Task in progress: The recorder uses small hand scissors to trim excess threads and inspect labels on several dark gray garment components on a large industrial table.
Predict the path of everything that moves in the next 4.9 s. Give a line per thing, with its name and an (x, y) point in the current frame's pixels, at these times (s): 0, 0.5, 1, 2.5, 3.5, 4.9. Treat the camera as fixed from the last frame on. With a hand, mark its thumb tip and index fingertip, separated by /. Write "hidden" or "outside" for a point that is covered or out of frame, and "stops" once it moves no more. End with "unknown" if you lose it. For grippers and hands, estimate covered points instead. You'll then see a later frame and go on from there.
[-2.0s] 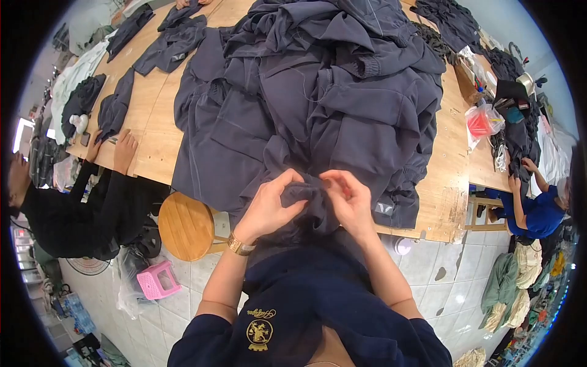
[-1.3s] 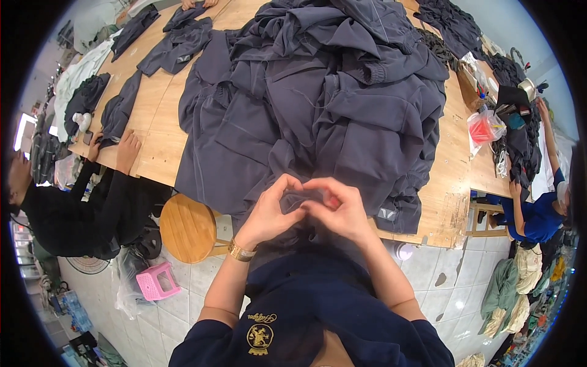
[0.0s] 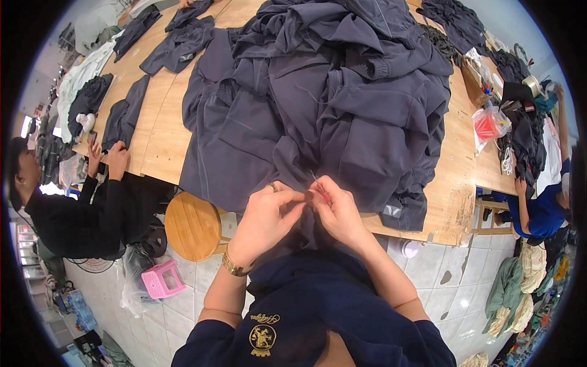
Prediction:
dark gray shorts: (304, 207) (302, 210) (301, 209) (299, 208) (299, 207) (286, 210)
red-handled thread snips: (317, 185) (331, 209) (324, 221) (314, 217) (313, 214) (309, 201)
left hand: (301, 205)/(301, 196) (291, 211)/(293, 208) (293, 225)/(298, 218) (293, 212)/(293, 209) (294, 204)/(292, 209) (267, 181)/(267, 188)
right hand: (311, 192)/(313, 194) (316, 226)/(319, 215) (314, 229)/(319, 223) (311, 224)/(330, 220) (307, 220)/(327, 217) (295, 225)/(309, 202)

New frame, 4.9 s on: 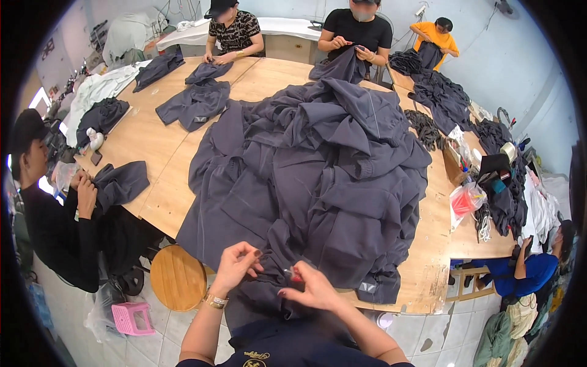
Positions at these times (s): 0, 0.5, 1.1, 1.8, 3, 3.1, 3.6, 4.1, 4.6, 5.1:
dark gray shorts: (273, 280) (295, 275) (309, 266) (320, 247) (262, 241) (262, 239) (270, 239) stops
red-handled thread snips: (294, 274) (328, 244) (343, 233) (381, 207) (313, 242) (315, 237) (312, 250) (305, 258) (310, 255) (305, 258)
left hand: (259, 253)/(259, 259) (283, 267)/(281, 252) (319, 240)/(321, 229) (275, 250)/(274, 256) (263, 241)/(265, 232) (266, 245)/(267, 236) (272, 240)/(273, 238) (274, 243)/(272, 243) (272, 241)/(273, 242) (272, 239)/(276, 239)
right hand: (281, 293)/(295, 276) (318, 247)/(328, 237) (318, 241)/(340, 227) (356, 209)/(371, 210) (286, 252)/(304, 248) (285, 250)/(304, 245) (302, 257)/(316, 257) (301, 263)/(317, 262) (302, 261)/(319, 260) (298, 263)/(314, 263)

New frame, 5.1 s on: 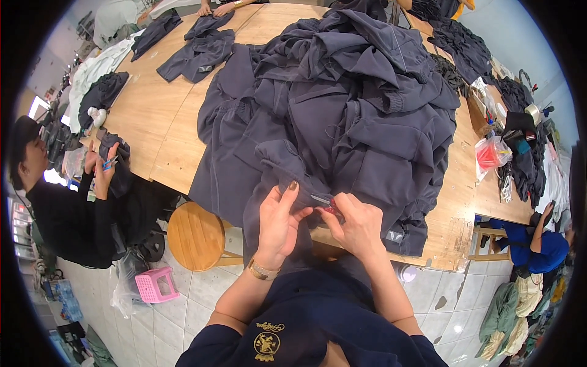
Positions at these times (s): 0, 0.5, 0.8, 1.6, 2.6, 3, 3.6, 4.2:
dark gray shorts: (289, 185) (288, 185) (288, 185) (290, 188) (273, 195) (272, 202) (287, 210) (290, 211)
red-handled thread snips: (329, 205) (330, 203) (327, 203) (351, 190) (337, 200) (325, 197) (337, 196) (353, 195)
left hand: (291, 184)/(295, 184) (291, 185)/(295, 185) (292, 185)/(298, 185) (273, 183)/(295, 175) (229, 186)/(250, 169) (222, 194)/(245, 174) (244, 207)/(262, 189) (241, 201)/(246, 198)
right hand: (321, 211)/(339, 211) (325, 210)/(341, 210) (324, 211)/(339, 210) (335, 197)/(349, 200) (322, 205)/(327, 208) (310, 207)/(314, 209) (333, 195)/(312, 185) (336, 230)/(347, 207)

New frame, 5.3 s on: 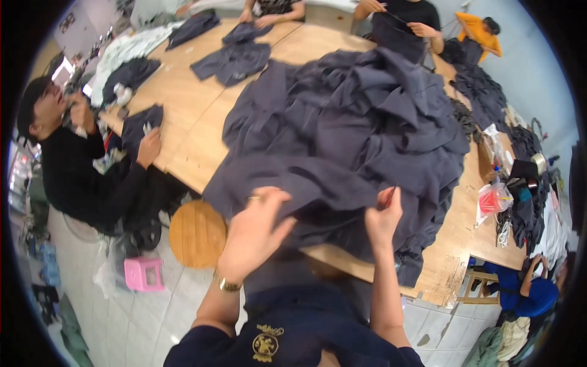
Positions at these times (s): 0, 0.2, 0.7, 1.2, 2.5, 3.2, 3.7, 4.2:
dark gray shorts: (307, 191) (301, 197) (306, 207) (293, 199) (305, 227) (316, 238) stops
red-handled thread snips: (390, 196) (393, 194) (395, 197) (395, 202) (369, 199) (372, 203) (354, 212) (339, 226)
left hand: (289, 221)/(283, 200) (294, 229)/(290, 219) (321, 255)/(315, 238) (343, 213)/(341, 196) (306, 202)/(307, 193) (325, 218)/(327, 194) (313, 212)/(315, 201) (313, 214)/(317, 204)
right hand: (372, 198)/(383, 201) (375, 194)/(385, 197) (376, 203)/(385, 204) (374, 203)/(386, 207) (342, 200)/(358, 206) (347, 211)/(360, 213) (346, 220)/(356, 221) (329, 230)/(346, 234)

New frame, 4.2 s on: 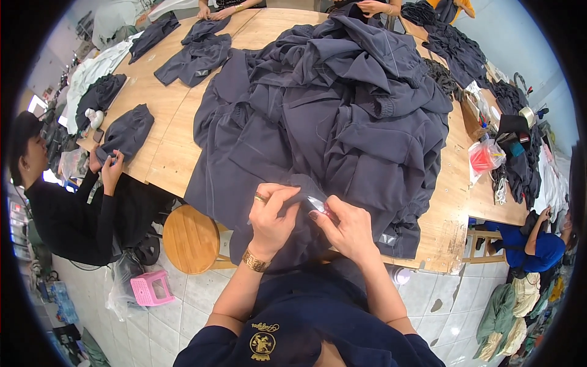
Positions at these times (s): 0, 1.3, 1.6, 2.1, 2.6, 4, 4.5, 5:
dark gray shorts: (298, 223) (307, 208) (288, 202) (280, 188) (321, 178) (295, 185) (260, 186) (275, 191)
red-handled thread snips: (322, 208) (402, 173) (352, 178) (340, 193) (403, 150) (368, 198) (361, 216) (348, 206)
left hand: (294, 200)/(295, 189) (269, 182)/(272, 194) (240, 177)/(248, 173) (284, 197)/(265, 152) (301, 206)/(283, 175) (297, 215)/(302, 217) (262, 189)/(260, 190) (286, 202)/(303, 198)
right hand: (312, 215)/(332, 216) (378, 171)/(390, 178) (336, 180)/(346, 183) (313, 195)/(326, 190) (373, 142)/(385, 151) (359, 197)/(369, 199) (333, 212)/(350, 220) (324, 211)/(338, 209)

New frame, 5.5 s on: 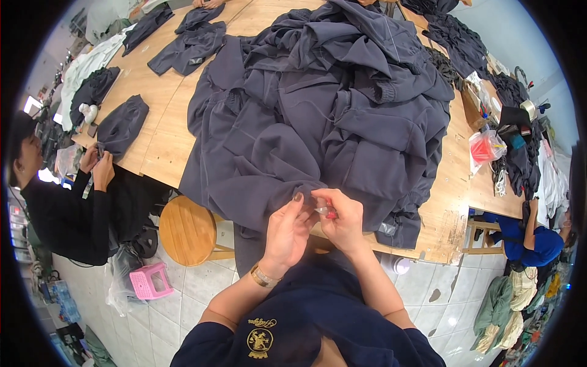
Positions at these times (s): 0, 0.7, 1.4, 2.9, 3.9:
red-handled thread snips: (327, 213) (333, 200) (326, 204) (329, 202) (323, 204)
left hand: (295, 198)/(311, 199) (289, 192)/(294, 189) (293, 196)/(295, 193) (285, 188)/(288, 186) (292, 193)/(291, 192)
right hand: (319, 200)/(317, 192) (321, 206)/(332, 201) stops

